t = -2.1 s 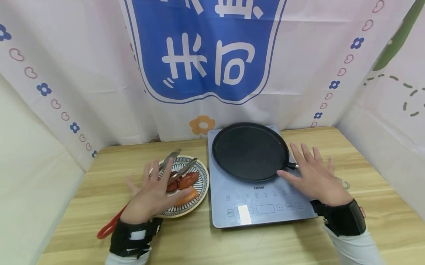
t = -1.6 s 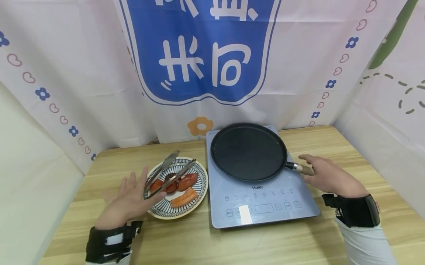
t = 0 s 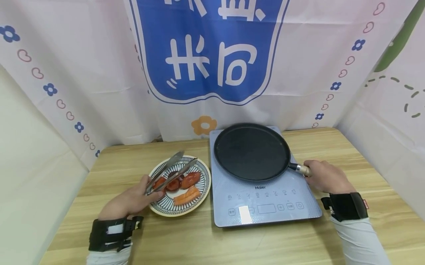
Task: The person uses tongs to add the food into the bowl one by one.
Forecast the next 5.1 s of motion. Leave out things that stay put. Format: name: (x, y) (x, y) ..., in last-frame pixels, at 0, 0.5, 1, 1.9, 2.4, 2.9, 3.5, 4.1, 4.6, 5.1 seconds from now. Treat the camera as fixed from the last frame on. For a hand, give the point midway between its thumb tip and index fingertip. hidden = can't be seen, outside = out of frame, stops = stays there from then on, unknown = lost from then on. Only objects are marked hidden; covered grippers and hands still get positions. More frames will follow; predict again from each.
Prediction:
red-handled metal tongs: (151, 188) (146, 185) (145, 187) (145, 190) stops
left hand: (154, 185) (151, 185) (151, 188) (155, 191) (152, 193) (151, 194) (155, 196) (155, 195) (154, 193) (154, 191)

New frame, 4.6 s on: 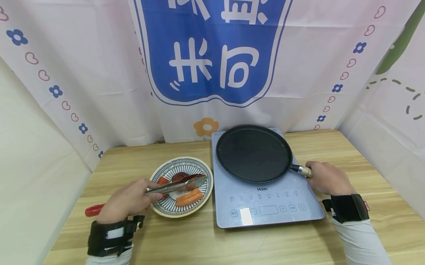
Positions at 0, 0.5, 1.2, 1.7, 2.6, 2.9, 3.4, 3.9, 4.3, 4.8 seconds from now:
red-handled metal tongs: (151, 191) (151, 190) (150, 189) (150, 188) (150, 186) (150, 185) (151, 184) (152, 183) (152, 183) (153, 180)
red-orange chicken wing: (193, 180) (193, 181) (193, 180) (193, 180) (194, 177) (195, 176) (195, 174) (197, 173) (198, 172) (199, 169)
left hand: (157, 194) (157, 191) (156, 191) (156, 189) (156, 187) (156, 186) (157, 184) (156, 184) (157, 182) (158, 180)

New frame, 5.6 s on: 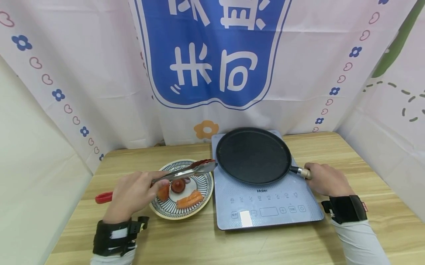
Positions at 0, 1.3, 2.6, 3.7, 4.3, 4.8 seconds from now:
red-handled metal tongs: (161, 178) (181, 176) (196, 174) (203, 174) stops
red-orange chicken wing: (203, 166) (217, 160) (231, 156) (234, 159) stops
left hand: (164, 179) (182, 177) (195, 173) (201, 175) stops

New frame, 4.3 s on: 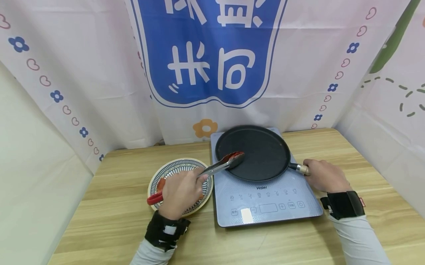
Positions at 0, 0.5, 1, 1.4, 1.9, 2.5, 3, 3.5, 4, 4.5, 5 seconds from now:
red-handled metal tongs: (203, 174) (202, 173) (201, 173) (200, 172) (198, 172) (192, 172) (185, 171) (174, 172) (168, 175) (161, 179) (154, 182)
left hand: (201, 174) (200, 174) (200, 174) (198, 172) (197, 171) (193, 170) (187, 169) (178, 170) (172, 171) (166, 176) (161, 179)

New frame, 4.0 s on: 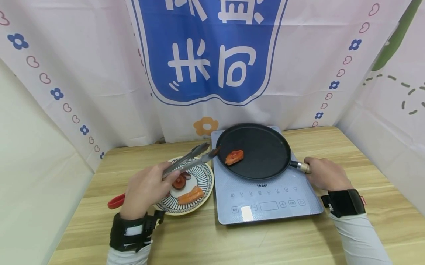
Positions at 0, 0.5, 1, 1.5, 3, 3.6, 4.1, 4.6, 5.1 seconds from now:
red-handled metal tongs: (169, 173) (162, 177) (154, 180) (141, 184) (132, 193) (133, 194) stops
left hand: (172, 169) (167, 174) (161, 177) (150, 182) (139, 191) (140, 192) (140, 192) (141, 194) (146, 193)

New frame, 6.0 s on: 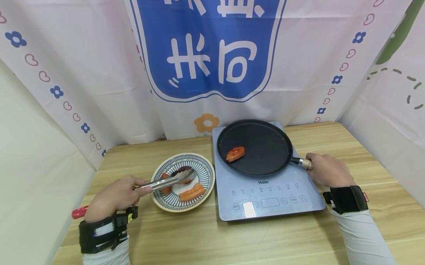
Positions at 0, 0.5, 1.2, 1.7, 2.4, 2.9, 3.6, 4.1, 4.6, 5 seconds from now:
red-handled metal tongs: (140, 189) (143, 188) (144, 186) (144, 184) (143, 182) (144, 180) (144, 179) (146, 179) (149, 176) (152, 173)
dark red curled octopus piece: (185, 175) (186, 175) (186, 174) (186, 173) (185, 171) (185, 168) (186, 168) (186, 167) (188, 164) (189, 163)
left hand: (148, 187) (148, 187) (148, 185) (149, 185) (147, 183) (147, 180) (148, 179) (149, 179) (151, 177) (152, 174)

